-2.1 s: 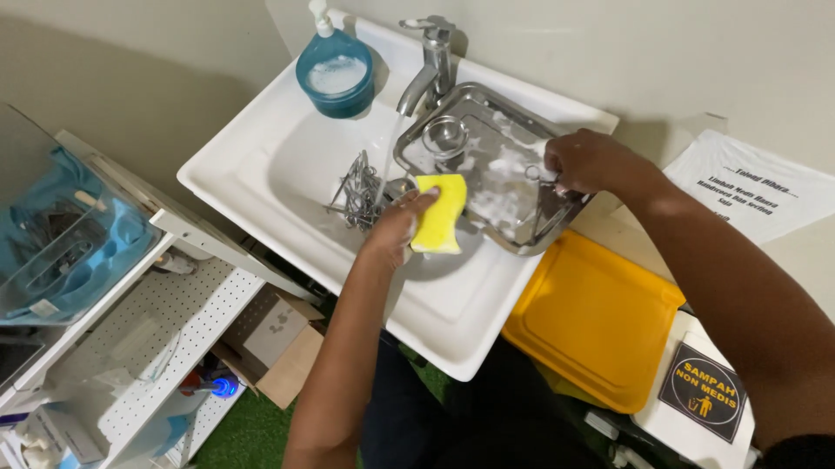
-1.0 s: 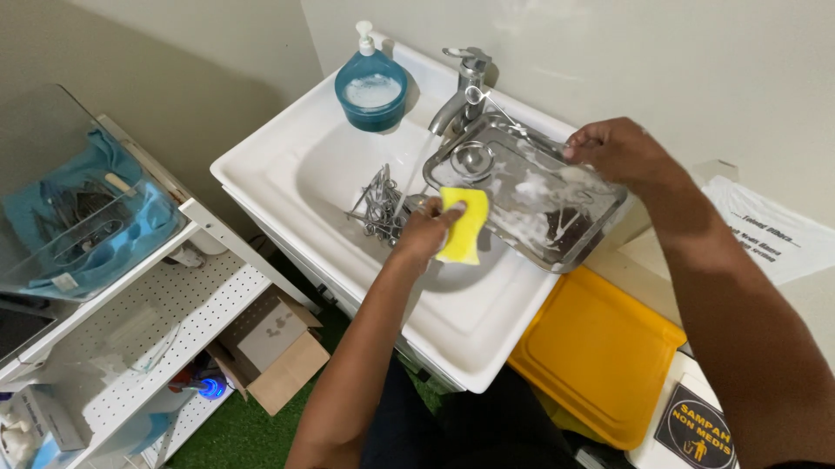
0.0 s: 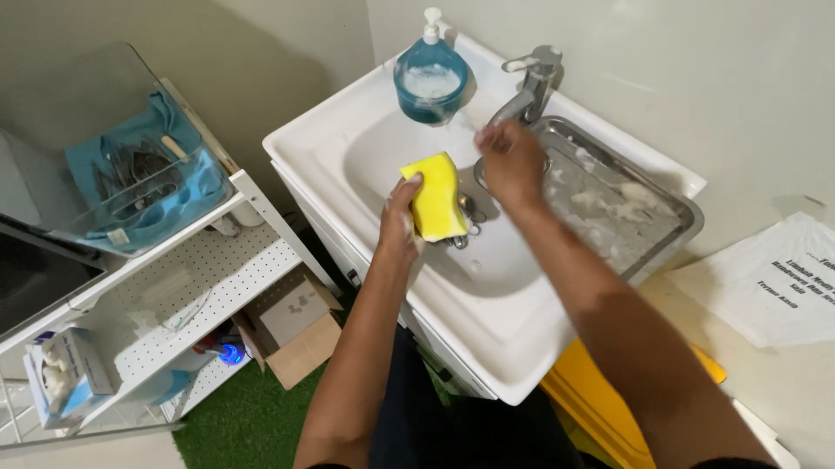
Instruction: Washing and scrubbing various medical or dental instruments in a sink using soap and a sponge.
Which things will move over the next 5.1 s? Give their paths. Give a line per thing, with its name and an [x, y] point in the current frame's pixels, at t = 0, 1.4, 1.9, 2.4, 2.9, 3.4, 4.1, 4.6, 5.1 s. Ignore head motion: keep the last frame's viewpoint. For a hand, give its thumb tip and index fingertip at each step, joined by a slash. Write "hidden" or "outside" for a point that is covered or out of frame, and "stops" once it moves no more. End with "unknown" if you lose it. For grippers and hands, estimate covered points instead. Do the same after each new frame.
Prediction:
yellow and green sponge: [436, 197] [418, 81] [422, 87] [422, 81] [423, 82] [431, 81] stops
steel ring-handled forceps: [465, 124] [415, 125] [419, 127] [419, 125] [420, 125] [421, 126] [420, 123] [421, 126] [422, 134]
left hand: [420, 179]/[431, 171] [435, 139]/[426, 114] [437, 134]/[428, 117] [440, 136]/[426, 115] [439, 136]/[426, 116] [441, 139]/[426, 115] [442, 138]/[425, 114] [443, 138]/[426, 113] [442, 146]/[427, 122]
right hand: [481, 138]/[481, 140] [441, 86]/[433, 83] [437, 83]/[429, 79] [446, 86]/[439, 80] [445, 92]/[442, 86] [455, 44]/[435, 27] [459, 36]/[434, 16] [460, 46]/[435, 29] [458, 53]/[438, 39]

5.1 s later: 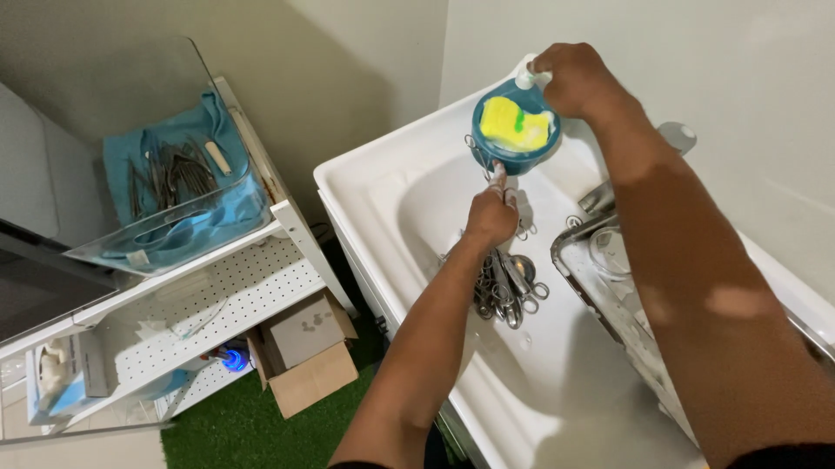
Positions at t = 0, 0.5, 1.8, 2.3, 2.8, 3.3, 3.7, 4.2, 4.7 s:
right hand: [555, 90]/[533, 68] [548, 97]/[525, 77] [549, 86]/[522, 73] [550, 88]/[527, 71] [550, 86]/[529, 70] [550, 82]/[526, 73] [538, 101]/[531, 96] [520, 135]/[514, 123] [523, 124]/[523, 122]

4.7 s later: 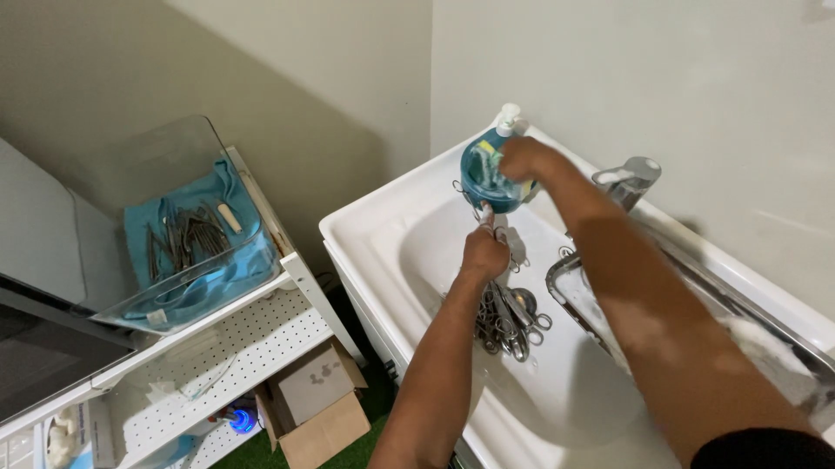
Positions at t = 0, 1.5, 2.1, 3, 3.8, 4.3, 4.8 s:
yellow and green sponge: [492, 165] [487, 165] [488, 168] [487, 225] [500, 252] [501, 252] [496, 247]
steel ring-handled forceps: [478, 214] [476, 212] [457, 226] [441, 266] [446, 280] [445, 278] [444, 273]
teal soap dispenser with sponge bowl: [496, 169] [496, 169] [487, 169] [483, 228] [499, 258] [499, 256] [497, 250]
chrome faucet lever: [628, 171] [628, 171] [628, 171] [585, 174] [601, 158] [601, 157] [585, 181]
left hand: [499, 233]/[482, 202] [498, 231]/[481, 202] [478, 186]/[476, 211] [476, 241]/[476, 253] [486, 261]/[488, 270] stops
right hand: [507, 167]/[507, 165] [513, 181]/[505, 176] [546, 188]/[529, 174] [592, 177]/[589, 171] [605, 170]/[600, 158] [607, 172]/[599, 158] [583, 186]/[583, 173]

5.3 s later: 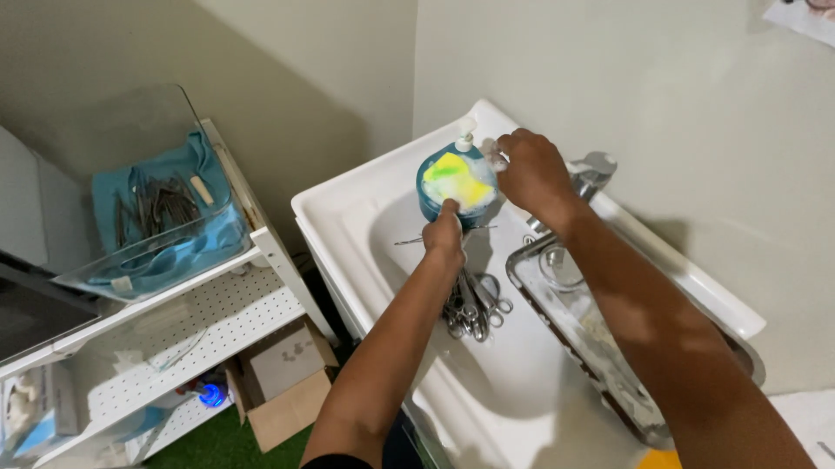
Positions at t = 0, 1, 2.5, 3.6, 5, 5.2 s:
yellow and green sponge: [457, 181] [463, 154] [463, 155] [462, 160] [548, 214] [556, 253]
steel ring-handled forceps: [429, 238] [435, 218] [430, 221] [436, 216] [470, 248] [466, 251]
teal soap dispenser with sponge bowl: [457, 184] [479, 153] stops
left hand: [453, 201]/[455, 213] [456, 189]/[469, 199] [456, 187]/[462, 197] [463, 188]/[458, 193] [470, 253]/[464, 227] [474, 252]/[487, 244]
right hand: [506, 169]/[499, 151] [475, 179]/[469, 149] [487, 175]/[475, 150] [478, 178]/[462, 156] [564, 197]/[555, 188] [572, 238]/[557, 225]

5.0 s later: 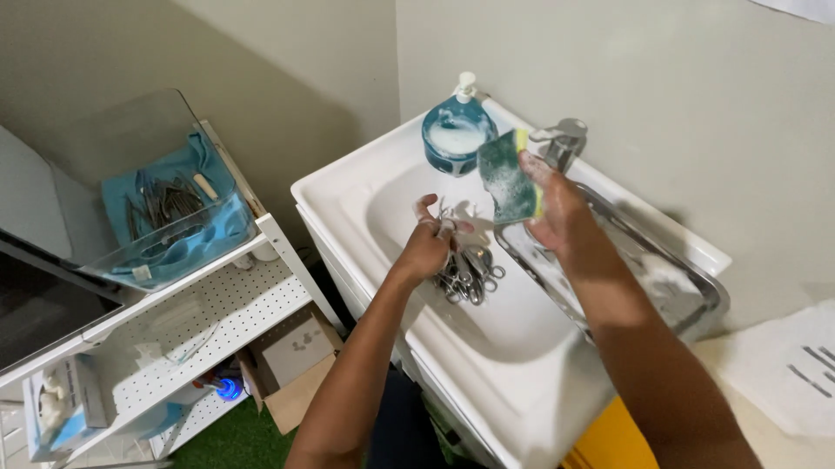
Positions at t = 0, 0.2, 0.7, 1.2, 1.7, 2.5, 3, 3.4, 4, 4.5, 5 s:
yellow and green sponge: [509, 177] [518, 210] [527, 218] [508, 216] [491, 202] [473, 251] [459, 235] [468, 226] [494, 216] [443, 235] [477, 238]
steel ring-handled forceps: [446, 219] [442, 222] [447, 222] [447, 231] [462, 254] [457, 271] [454, 263] [457, 256] [442, 233] [430, 239] [423, 233]
left hand: [446, 223]/[440, 201] [450, 221]/[461, 214] [454, 231]/[460, 220] [455, 239]/[469, 246] [462, 260]/[479, 266] [462, 271]/[474, 282] [460, 265]/[474, 271] [461, 261]/[473, 270] [441, 216]/[466, 213] [431, 213]/[453, 210] [405, 212]/[424, 209]
right hand: [520, 159]/[514, 154] [530, 195]/[517, 186] [547, 200]/[530, 187] [514, 218]/[512, 192] [501, 234]/[485, 206] [478, 252]/[461, 231] [475, 242]/[456, 218] [476, 237]/[466, 209] [496, 207]/[507, 186] [457, 244]/[442, 229] [496, 246]/[474, 240]

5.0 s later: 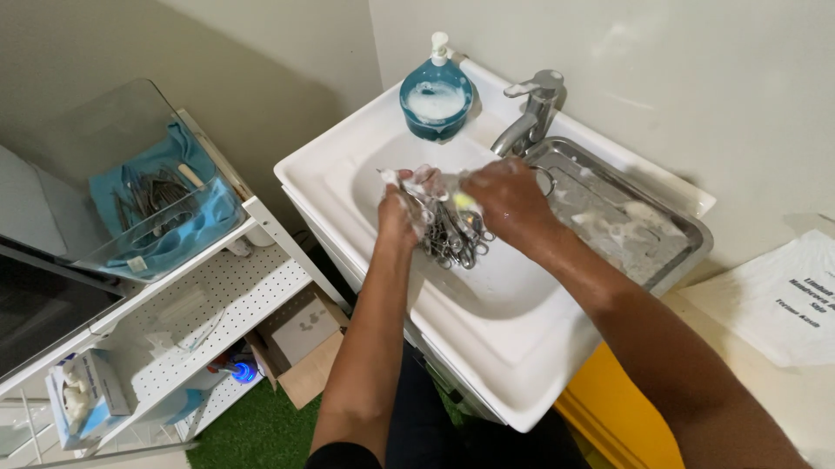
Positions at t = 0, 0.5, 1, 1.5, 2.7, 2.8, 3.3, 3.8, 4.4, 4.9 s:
yellow and green sponge: [463, 197] [459, 197] [453, 229] [440, 229] [463, 215] [458, 236] [463, 229] [479, 209] [488, 146] [531, 136]
steel ring-handled forceps: [412, 199] [409, 200] [413, 199] [408, 197] [406, 207] [408, 204] [442, 192] [439, 193] [446, 197] [431, 198]
left hand: [392, 181]/[411, 175] [381, 182]/[403, 180] [383, 177]/[412, 180] [380, 177]/[415, 175] [385, 167]/[402, 184] [387, 168]/[405, 180] [447, 184]/[465, 184] [432, 209]/[438, 190] [442, 218]/[446, 202] [425, 211]/[430, 199]
right hand: [483, 202]/[461, 199] [475, 223]/[462, 197] [460, 219]/[445, 196] [454, 232]/[439, 208] [471, 232]/[458, 207] [461, 220]/[454, 207] [453, 225]/[456, 206] [477, 195]/[490, 174] [495, 151]/[490, 121] [543, 133]/[561, 92]

